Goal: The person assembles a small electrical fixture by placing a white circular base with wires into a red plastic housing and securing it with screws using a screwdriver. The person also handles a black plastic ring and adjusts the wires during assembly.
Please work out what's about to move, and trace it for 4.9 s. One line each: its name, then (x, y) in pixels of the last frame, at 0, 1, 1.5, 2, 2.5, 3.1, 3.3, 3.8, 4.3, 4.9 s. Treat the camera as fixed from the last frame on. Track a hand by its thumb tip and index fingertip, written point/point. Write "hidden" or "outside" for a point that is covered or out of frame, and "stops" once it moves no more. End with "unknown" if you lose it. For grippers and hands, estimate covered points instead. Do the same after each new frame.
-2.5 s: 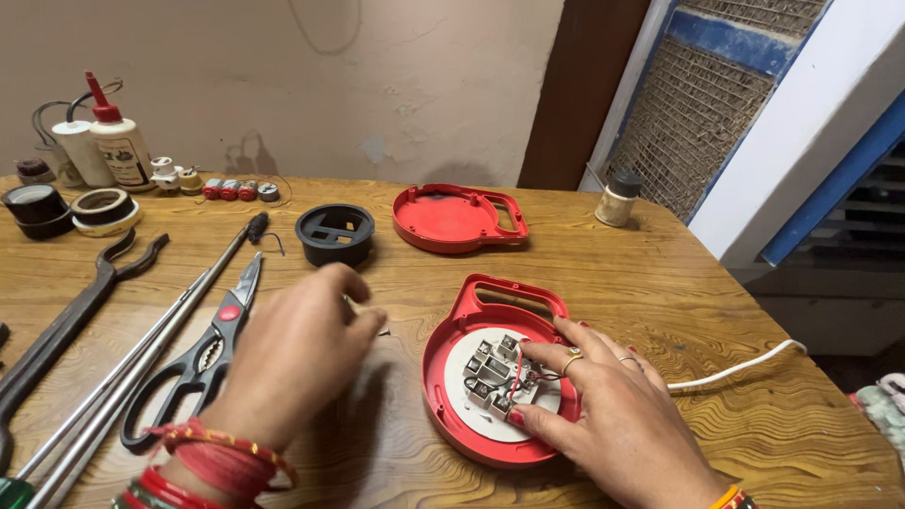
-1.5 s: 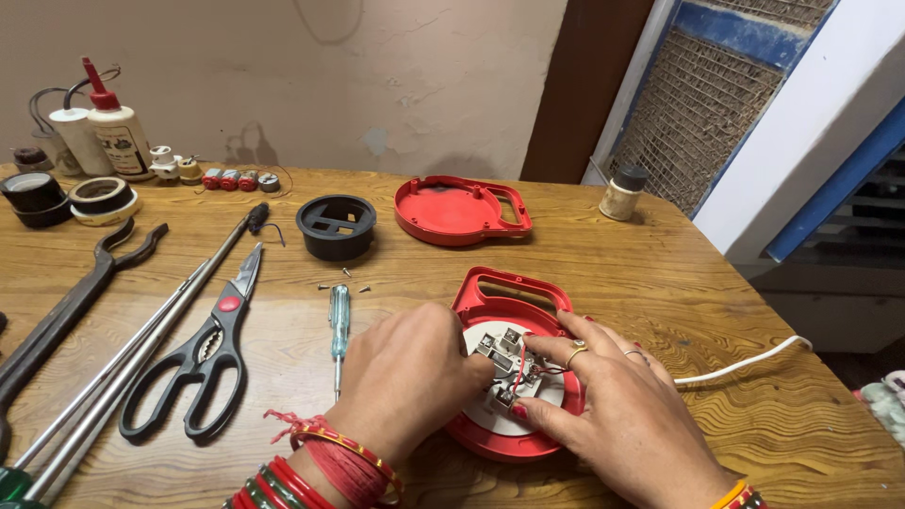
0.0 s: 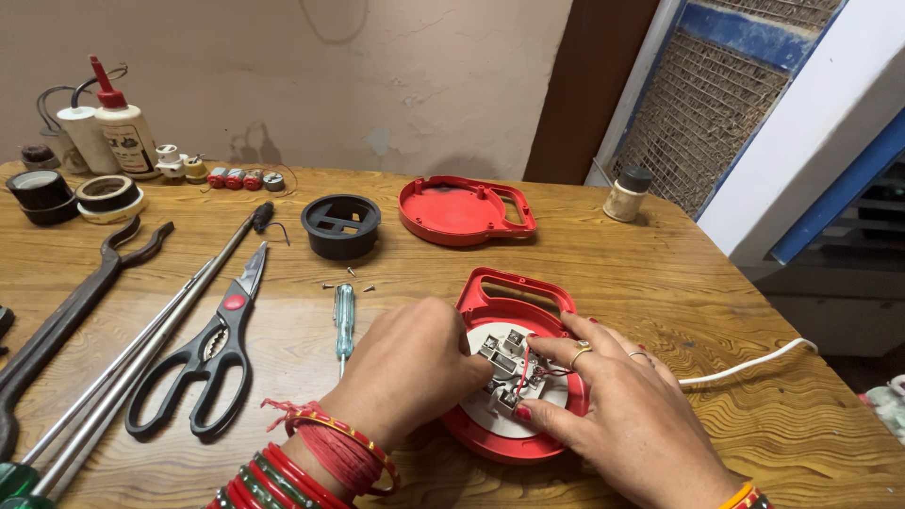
left hand: (478, 370)/(443, 366) (490, 369)/(454, 362) (487, 367)/(455, 360) (490, 369)/(453, 360) (488, 367)/(456, 358) (487, 370)/(453, 361) (489, 370)/(455, 359) (491, 371)/(452, 361) (491, 371)/(454, 362) (458, 367)/(454, 364)
right hand: (531, 410)/(540, 344) (529, 408)/(539, 337) (531, 418)/(541, 384) (535, 421)/(532, 391) (530, 423)/(531, 380) (527, 424)/(525, 386) (526, 421)/(527, 385) (529, 421)/(530, 372) (532, 419)/(524, 369) (543, 406)/(534, 365)

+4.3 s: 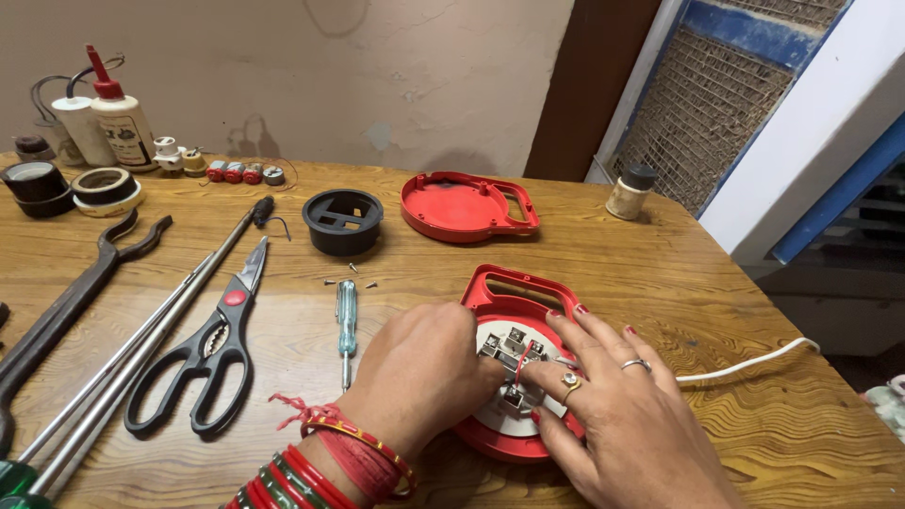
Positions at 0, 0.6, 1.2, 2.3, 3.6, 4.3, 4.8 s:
left hand: (496, 368)/(458, 359) (464, 364)/(459, 360) (457, 379)/(462, 366) (458, 368)/(465, 369) (400, 297)/(390, 237) (291, 299)/(288, 254) (320, 267)/(305, 231)
right hand: (536, 417)/(529, 367) (547, 403)/(539, 362) (552, 411)/(533, 375) (553, 412)/(530, 377) (569, 342)/(581, 283) (551, 326)/(552, 288) (555, 297)/(561, 266)

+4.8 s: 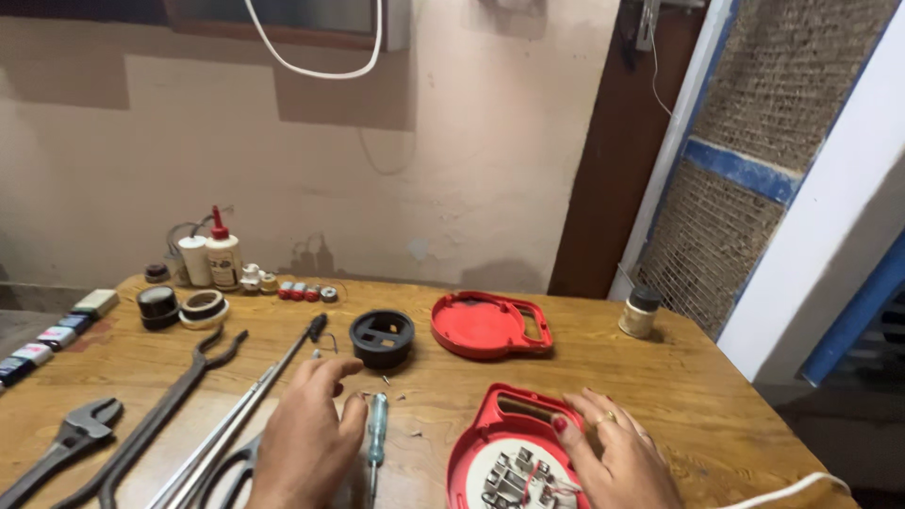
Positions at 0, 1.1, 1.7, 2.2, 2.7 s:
black plastic ring: (382, 338) (392, 341) (453, 369) (487, 409) (411, 381)
left hand: (362, 392)/(354, 360) (385, 357)/(371, 340) (430, 387)/(412, 374) (463, 423)/(448, 408) (403, 401)/(384, 388)
right hand: (566, 425)/(574, 393) (557, 411)/(566, 386) (595, 426)/(598, 403) (624, 456)/(621, 445) (598, 445)/(600, 442)

